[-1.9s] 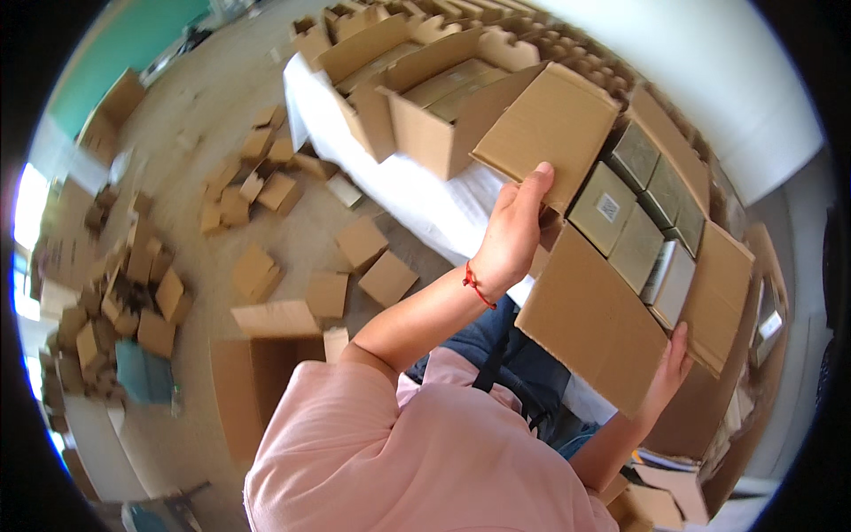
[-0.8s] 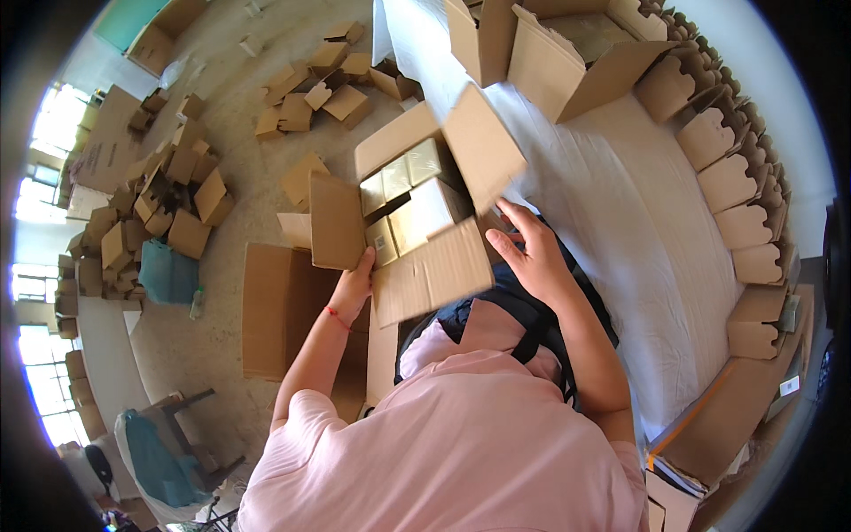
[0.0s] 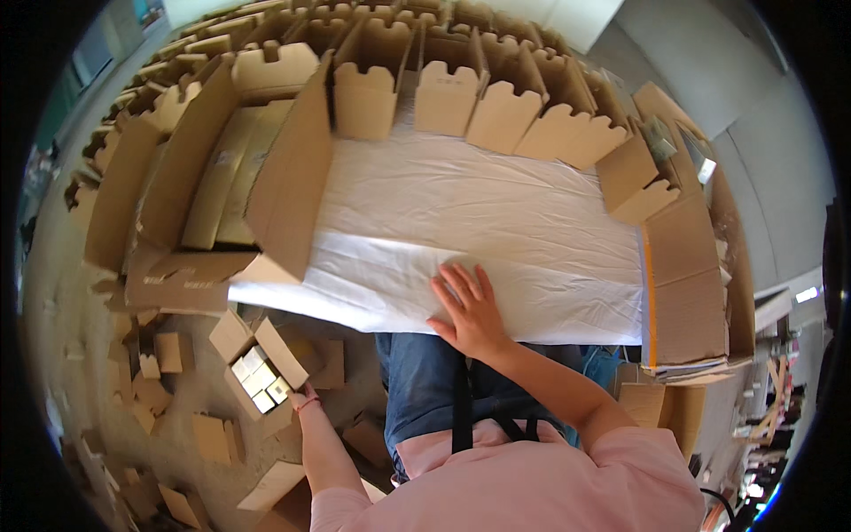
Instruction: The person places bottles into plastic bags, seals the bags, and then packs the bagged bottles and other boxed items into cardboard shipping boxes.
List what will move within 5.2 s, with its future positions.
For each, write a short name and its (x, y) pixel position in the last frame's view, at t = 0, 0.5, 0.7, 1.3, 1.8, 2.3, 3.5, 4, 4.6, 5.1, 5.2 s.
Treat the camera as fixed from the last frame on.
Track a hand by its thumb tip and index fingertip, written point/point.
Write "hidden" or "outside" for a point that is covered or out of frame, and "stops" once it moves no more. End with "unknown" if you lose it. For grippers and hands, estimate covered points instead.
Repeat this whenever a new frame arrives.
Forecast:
open carton of gold boxes: (262, 372) (279, 368) (275, 368) (285, 373) stops
white bottle with gold band: hidden hidden hidden (683, 165) (683, 165) (688, 164) (631, 324) (505, 323) (559, 333) (580, 345) (578, 338)
clear zip bag with red strip: hidden hidden hidden (687, 165) (687, 165) (681, 159) (625, 276) (516, 314) (557, 337) (583, 341) (580, 337)
left hand: (285, 386)/(288, 378) (294, 384)/(307, 379) (306, 382)/(318, 382) (399, 328)/(410, 313) (503, 275)/(518, 270) (513, 275)/(522, 272) (602, 297)/(606, 269) (505, 325)/(529, 315) (557, 356)/(535, 310) (575, 367)/(576, 323) (564, 355)/(566, 323)
right hand: (432, 322)/(438, 280) (421, 327)/(430, 281) (428, 330)/(437, 283) (563, 282)/(582, 256) (628, 349)/(644, 329) (696, 193)/(695, 183) (691, 324)/(656, 324) (533, 379)/(562, 320) (600, 331)/(590, 318) (612, 338)/(612, 314) (616, 336)/(615, 317)

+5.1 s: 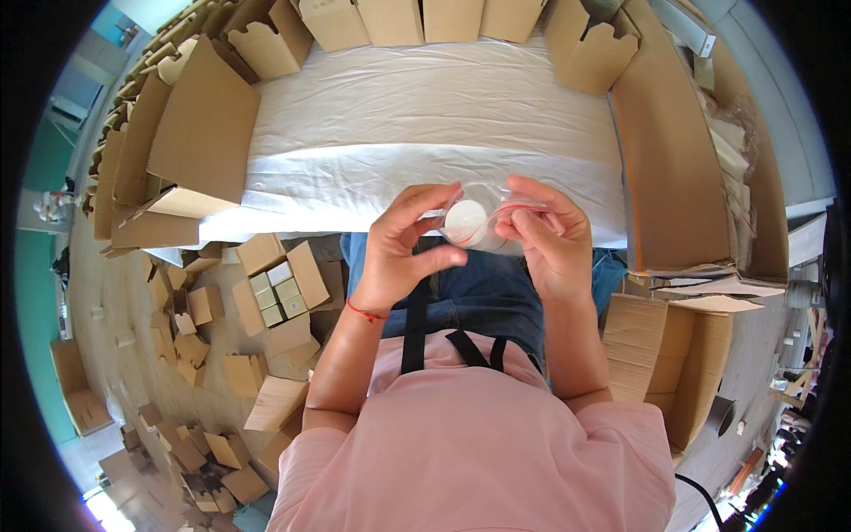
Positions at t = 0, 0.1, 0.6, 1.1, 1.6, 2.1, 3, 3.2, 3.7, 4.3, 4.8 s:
white bottle with gold band: (465, 222) (469, 214) (464, 226) (461, 214) (444, 244) (447, 242) (447, 238) (446, 240) (447, 239) (440, 255) (448, 268)
clear zip bag with red strip: (481, 219) (483, 215) (481, 221) (470, 215) (455, 236) (455, 231) (448, 226) (449, 226) (450, 226) (443, 248) (448, 263)
left hand: (463, 251)/(455, 193) (459, 238)/(452, 197) (469, 254)/(452, 207) (425, 205)/(422, 200) (420, 208)/(416, 207) (420, 199)/(426, 202) (413, 197)/(426, 201) (413, 198)/(422, 200) (420, 200)/(422, 197) (441, 231)/(436, 228) (441, 250)/(436, 242)
right hand: (516, 213)/(512, 181) (522, 211)/(517, 185) (541, 203)/(532, 188) (518, 210)/(525, 190) (463, 229)/(463, 211) (468, 220)/(483, 205) (457, 201)/(460, 198) (455, 203)/(460, 201) (456, 206)/(468, 185) (459, 232)/(463, 228) (464, 250)/(464, 243)

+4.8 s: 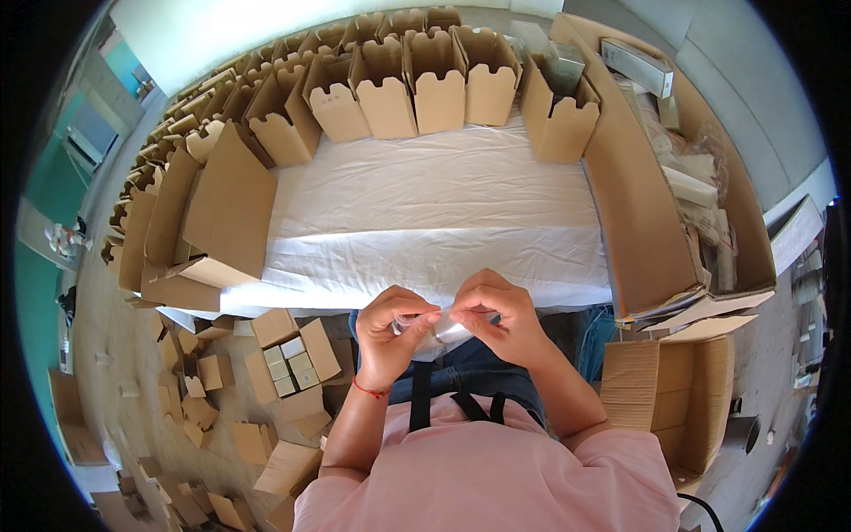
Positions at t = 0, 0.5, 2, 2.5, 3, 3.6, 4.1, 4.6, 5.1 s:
white bottle with gold band: (445, 332) (464, 310) (412, 186) hidden hidden hidden hidden hidden hidden
clear zip bag with red strip: (445, 329) (471, 304) (406, 170) (411, 211) (423, 196) hidden hidden hidden (315, 177)
narrow carton with scalloped flaps: (437, 86) (437, 86) (424, 203) (427, 190) (412, 195) (307, 180) (307, 177) (308, 181) (310, 184)
white bottle with gold band: hidden hidden hidden hidden hidden hidden hidden (700, 107) (425, 242)
clear zip bag with red strip: hidden hidden hidden hidden hidden hidden hidden (682, 72) (405, 208)
left hand: (439, 318)/(434, 311) (460, 286)/(459, 281) (366, 224)/(368, 229) (369, 220)/(370, 224) (399, 262)/(369, 213) (321, 224)/(267, 222) (325, 224)/(274, 225) (335, 238)/(290, 229) (395, 212)/(424, 207)
right hand: (457, 316)/(457, 310) (470, 316)/(467, 284) (439, 181)/(431, 155) (441, 205)/(434, 195) (551, 95)/(538, 87) (649, 167)/(640, 142) (673, 168)/(666, 148) (717, 162)/(702, 161) (473, 269)/(467, 242)

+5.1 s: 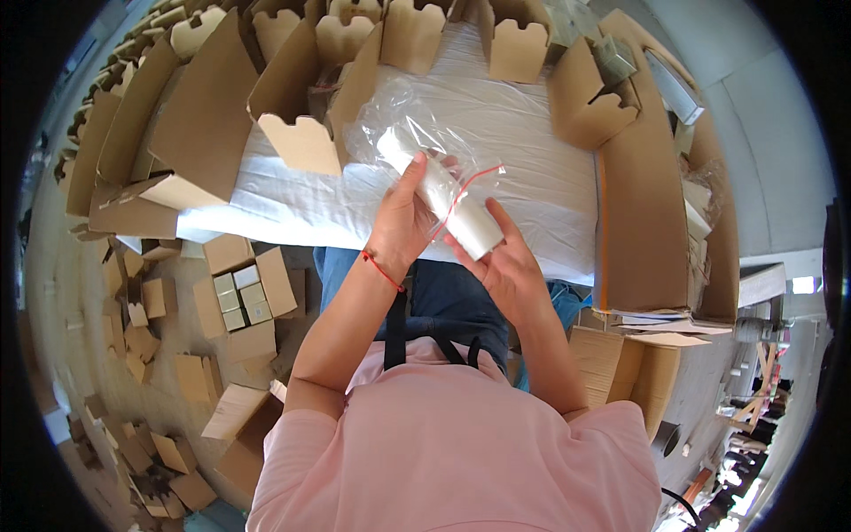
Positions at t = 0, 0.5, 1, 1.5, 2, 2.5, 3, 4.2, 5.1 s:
white bottle with gold band: (441, 193) (447, 166) (492, 184) (493, 200) (478, 218) (440, 213) (606, 177) (515, 189) (476, 195)
clear zip bag with red strip: (419, 149) (460, 183) (494, 189) (492, 207) (478, 214) (429, 208) (457, 179) (448, 180) (479, 198)
left hand: (416, 153)/(442, 153) (461, 175)/(473, 181) (467, 204)/(467, 174) (455, 182)/(454, 179) (473, 186)/(472, 182) (472, 198)/(468, 180) (422, 177)/(415, 165) (441, 160)/(446, 163) (456, 162)/(458, 166)
right hand: (497, 237)/(483, 202) (504, 210)/(525, 169) (543, 193)/(541, 177) (539, 208)/(550, 192) (507, 224)/(503, 208) (480, 228)/(483, 207) (609, 217)/(589, 196) (470, 204)/(485, 172) (527, 184)/(523, 172)

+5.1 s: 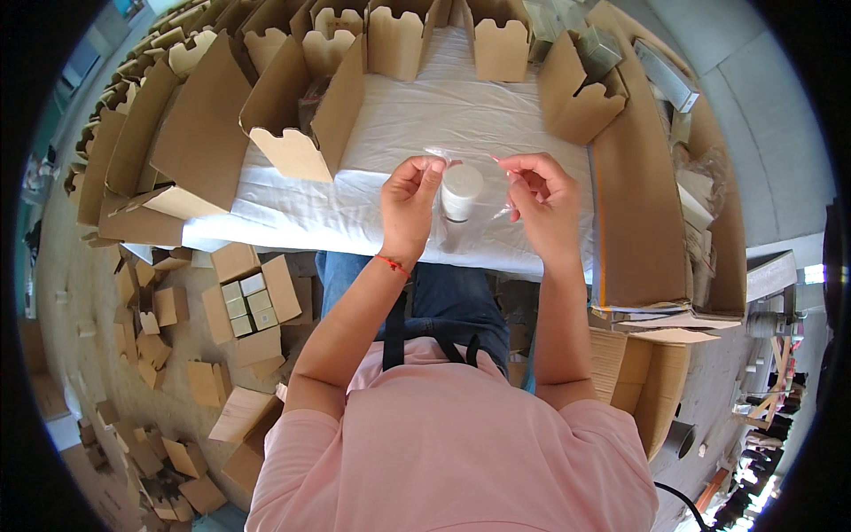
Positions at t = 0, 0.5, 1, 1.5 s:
white bottle with gold band: (460, 194) (472, 203) (482, 220) (482, 223)
left hand: (439, 163)/(442, 167) (459, 172)/(458, 172) (460, 164)/(463, 161) (470, 171)/(469, 169)
right hand: (510, 180)/(505, 169) (483, 189)/(489, 179) (495, 183)/(503, 180) (498, 182)/(508, 174)

